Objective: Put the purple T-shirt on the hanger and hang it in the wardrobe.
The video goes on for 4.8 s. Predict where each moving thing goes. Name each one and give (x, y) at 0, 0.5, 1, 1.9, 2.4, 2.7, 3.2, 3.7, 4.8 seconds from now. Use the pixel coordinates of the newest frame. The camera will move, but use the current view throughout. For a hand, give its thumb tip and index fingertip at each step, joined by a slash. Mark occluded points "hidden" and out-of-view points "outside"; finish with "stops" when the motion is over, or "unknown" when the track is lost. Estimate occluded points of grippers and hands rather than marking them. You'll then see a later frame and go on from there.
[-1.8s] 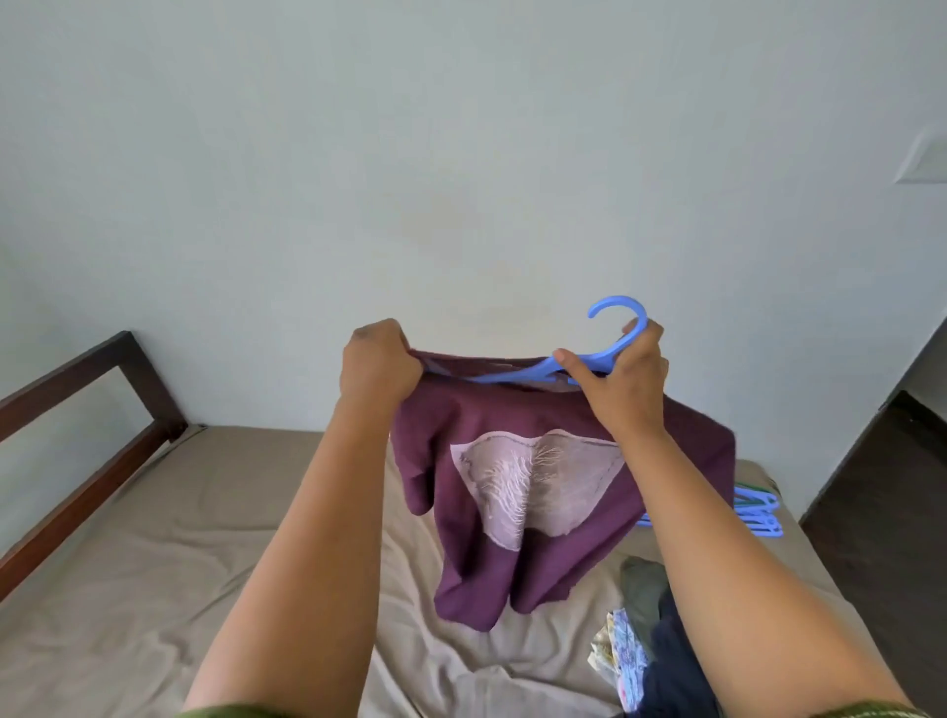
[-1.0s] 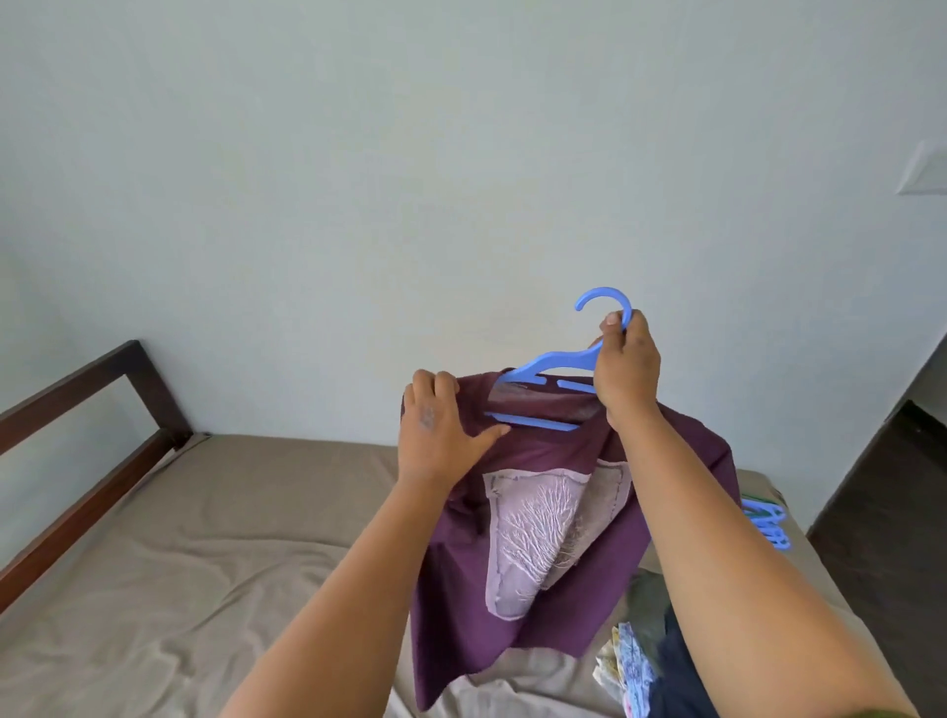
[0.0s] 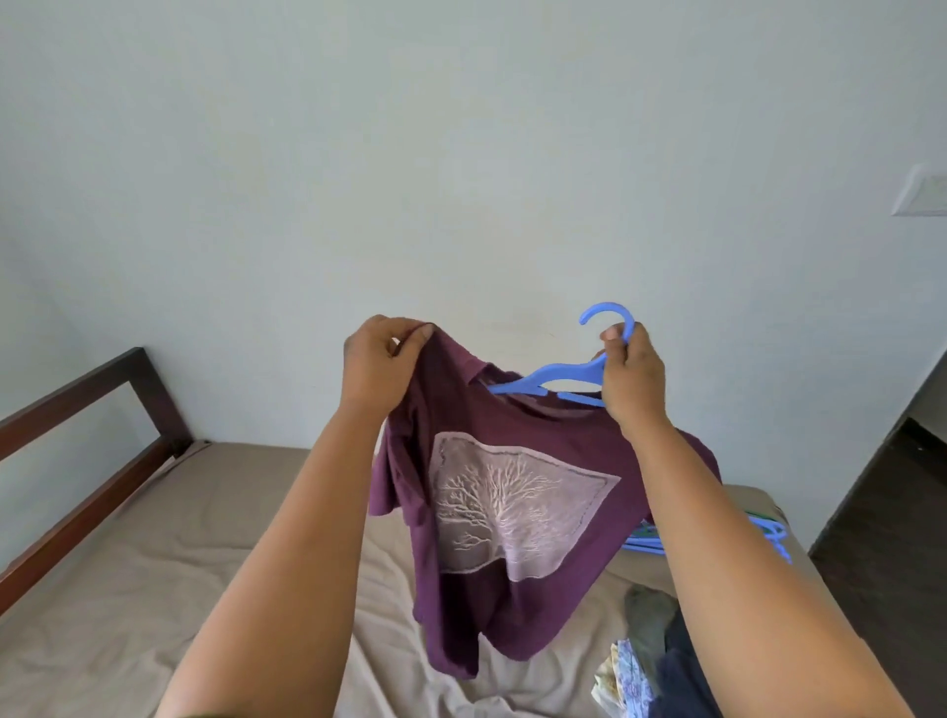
purple T-shirt with tree print: (511, 500) (509, 540) (516, 528) (677, 624) hidden hidden hidden hidden hidden
blue plastic hanger: (586, 373) (547, 375) (559, 351) (939, 385) hidden hidden hidden hidden hidden
left hand: (424, 329)/(425, 330) (481, 421)/(467, 416) (481, 383)/(451, 385) (676, 341)/(589, 331) unknown
right hand: (616, 329)/(607, 342) (569, 328)/(564, 348) (585, 297)/(582, 313) outside unknown

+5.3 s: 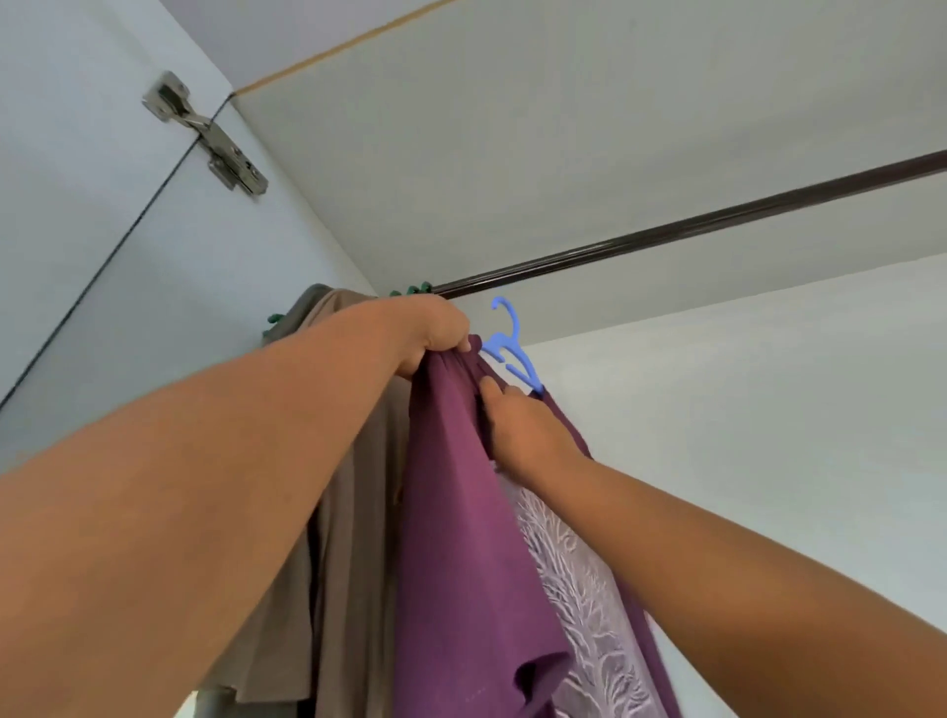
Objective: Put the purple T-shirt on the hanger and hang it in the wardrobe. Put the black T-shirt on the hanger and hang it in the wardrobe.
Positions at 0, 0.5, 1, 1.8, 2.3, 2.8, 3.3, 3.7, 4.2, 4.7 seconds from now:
purple T-shirt with tree print: (511, 577) (458, 538) (422, 610) outside hidden hidden hidden hidden hidden hidden
blue plastic hanger: (511, 348) (462, 316) (447, 325) (553, 198) hidden hidden hidden hidden hidden hidden
left hand: (462, 351)/(463, 354) (424, 294)/(409, 286) (395, 330)/(368, 305) unknown
right hand: (499, 422)/(486, 401) (451, 369)/(444, 353) (387, 370)/(411, 330) unknown

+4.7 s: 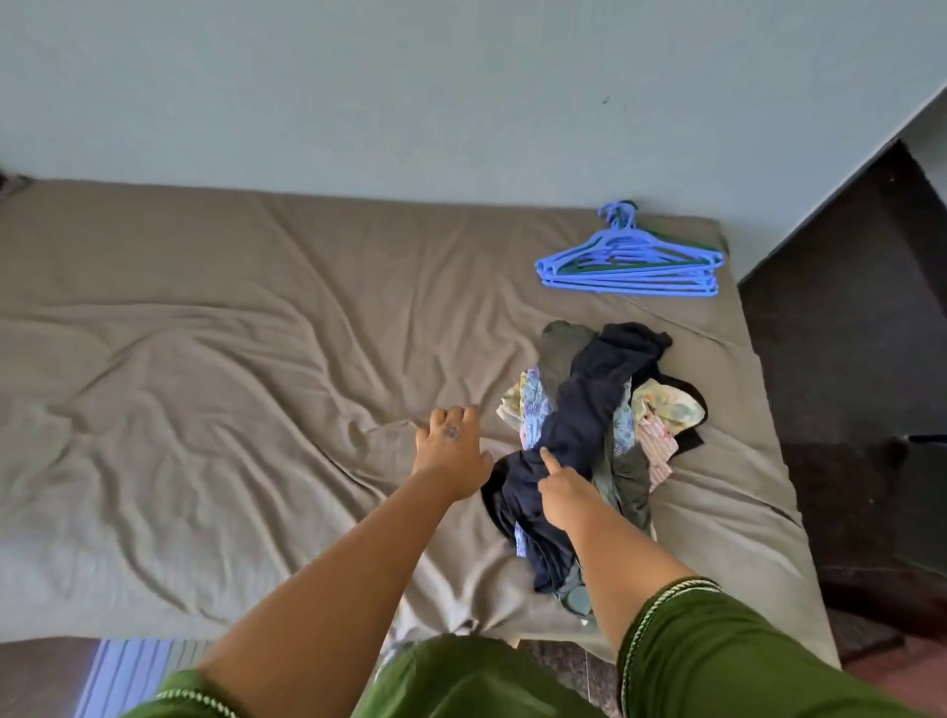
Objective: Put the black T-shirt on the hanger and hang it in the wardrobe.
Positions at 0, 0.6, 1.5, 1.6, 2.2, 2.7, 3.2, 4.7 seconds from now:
black NASA T-shirt: (580, 422) (500, 309) (389, 310) (405, 289) (382, 226) (379, 284) (439, 357) (500, 353)
left hand: (485, 447)/(474, 404) (483, 351)/(439, 278) (327, 158)/(303, 136) (303, 147)/(278, 108) outside (334, 97)/(313, 96) (382, 210)/(362, 213) (515, 240)/(507, 277)
right hand: (556, 492)/(540, 459) (491, 251)/(512, 268) (423, 30)/(462, 2) (433, 3)/outside outside outside (523, 226)/(526, 228) (532, 275)/(529, 256)

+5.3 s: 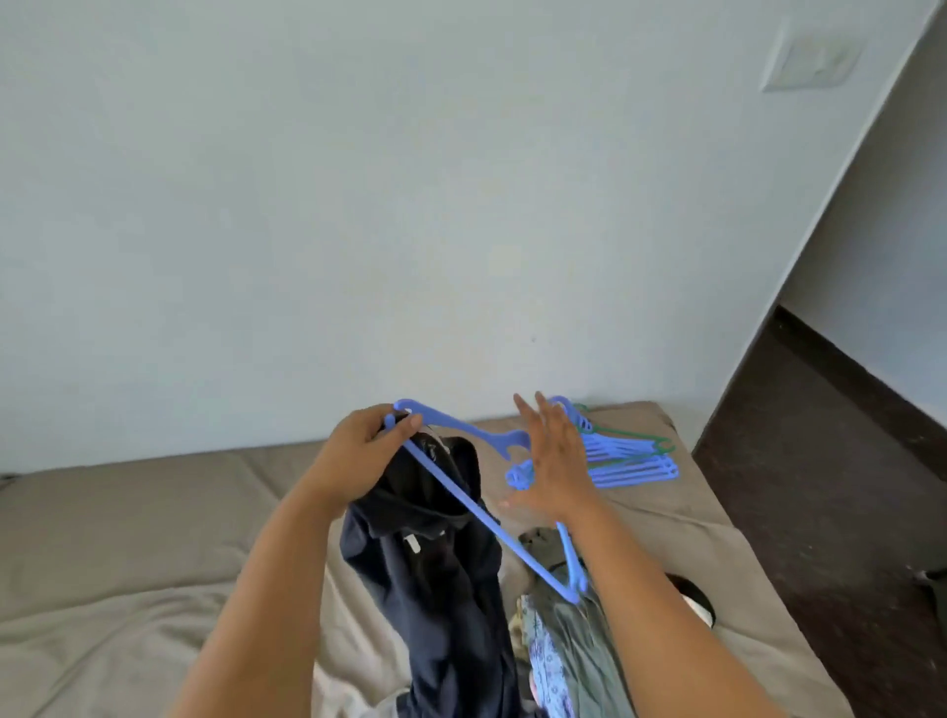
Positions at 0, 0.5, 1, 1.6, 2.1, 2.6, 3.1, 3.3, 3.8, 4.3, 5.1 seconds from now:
black NASA T-shirt: (436, 577) (321, 674) (289, 677) (222, 680) (255, 649) (272, 669) (289, 609) (283, 602) (282, 632) (263, 584) (247, 581)
blue plastic hanger: (500, 459) (494, 425) (414, 380) (300, 465) (316, 460) (304, 438) (329, 389) (338, 394) (301, 410) (274, 344) (191, 315)
left hand: (420, 412)/(409, 441) (281, 489)/(286, 481) (230, 457)/(236, 457) (115, 383)/(146, 435) (104, 464)/(140, 424) (183, 444)/(210, 388) (103, 504)/(83, 509) (50, 458)/(28, 488) (178, 455)/(174, 447) (82, 417)/(83, 421) (10, 403)/(17, 412)
right hand: (498, 497)/(520, 400) (472, 397)/(486, 403) (423, 366)/(441, 358) (304, 460)/(342, 454) (284, 479)/(330, 460) (250, 471)/(270, 451) (268, 404)/(299, 385) (288, 410)/(317, 395) (244, 431)/(275, 413) (407, 403)/(413, 383) (337, 371)/(361, 372)

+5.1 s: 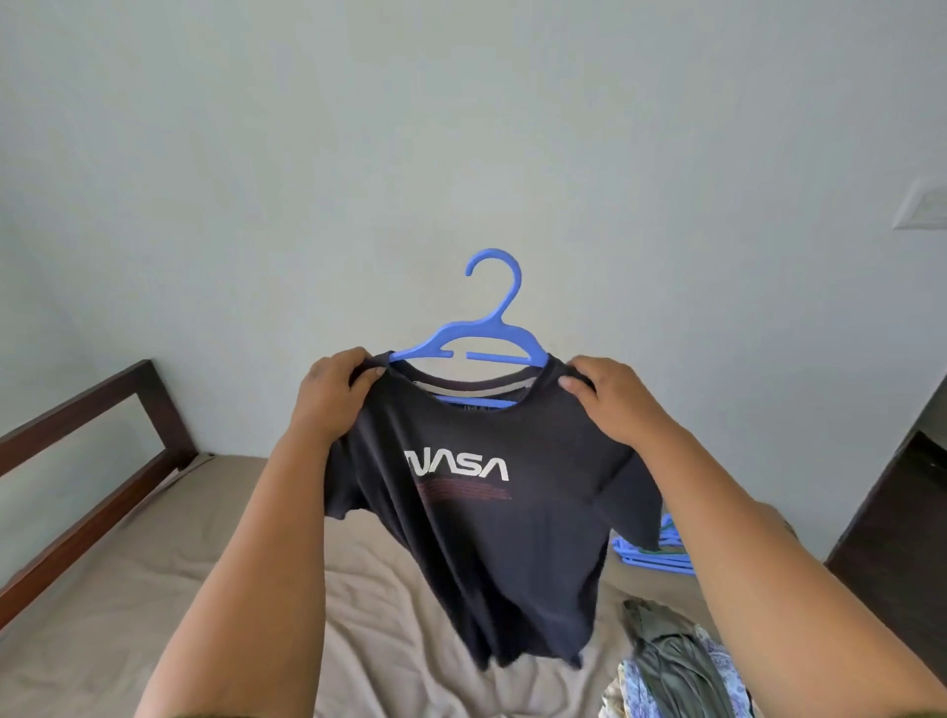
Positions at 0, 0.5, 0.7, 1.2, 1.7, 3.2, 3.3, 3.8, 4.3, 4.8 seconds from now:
black NASA T-shirt: (481, 511) (500, 507) (499, 514) (480, 502) (549, 540) hidden hidden hidden hidden hidden
blue plastic hanger: (481, 332) (504, 325) (501, 332) (509, 329) (640, 384) hidden hidden hidden hidden hidden
left hand: (376, 367)/(374, 374) (364, 410)/(357, 392) (354, 409)/(352, 408) (406, 374)/(401, 349) (486, 385)/(492, 379) unknown
right hand: (561, 380)/(570, 386) (598, 349)/(595, 354) (592, 354)/(591, 359) (601, 367)/(598, 372) (740, 467)/(751, 487) unknown

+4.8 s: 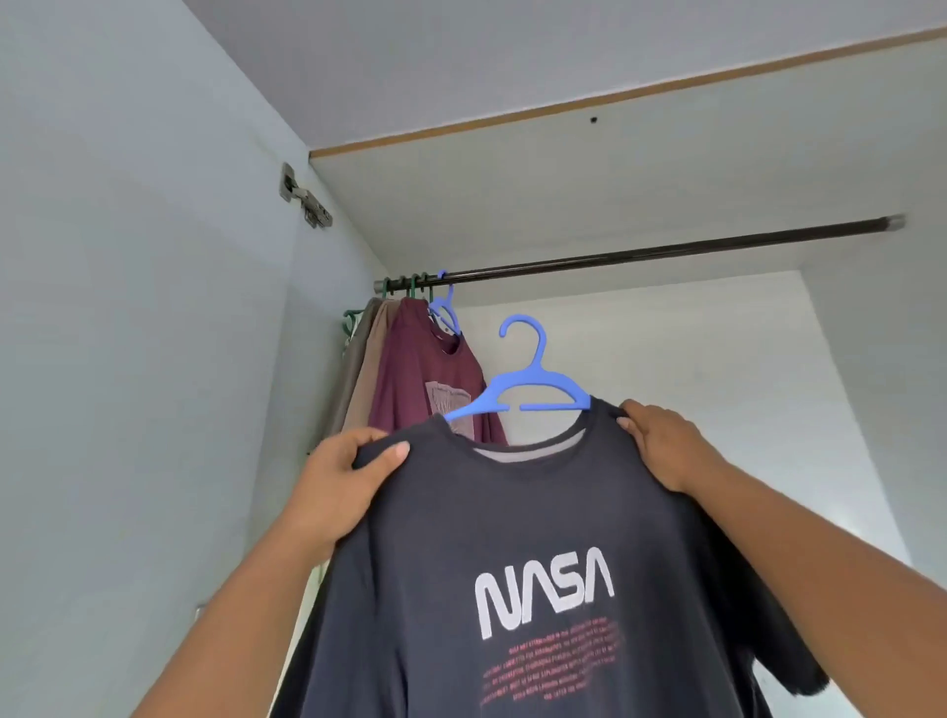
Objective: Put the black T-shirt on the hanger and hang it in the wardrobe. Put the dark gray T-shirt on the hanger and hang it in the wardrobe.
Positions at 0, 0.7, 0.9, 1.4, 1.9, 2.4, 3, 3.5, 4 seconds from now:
black NASA T-shirt: (545, 607) (497, 450) (482, 447) (447, 441) (445, 474) (476, 479) hidden hidden hidden
blue plastic hanger: (530, 380) (503, 324) (495, 328) (459, 321) (469, 333) (492, 337) hidden hidden hidden
left hand: (406, 448)/(404, 455) (443, 314)/(443, 317) (448, 305)/(446, 310) (407, 293)/(411, 301) (415, 326)/(403, 290) (378, 426)/(368, 393) unknown
right hand: (623, 418)/(630, 431) (491, 349)/(509, 347) (469, 349)/(489, 344) (453, 330)/(457, 335) (436, 357)/(448, 348) (395, 441)/(409, 408) outside unknown

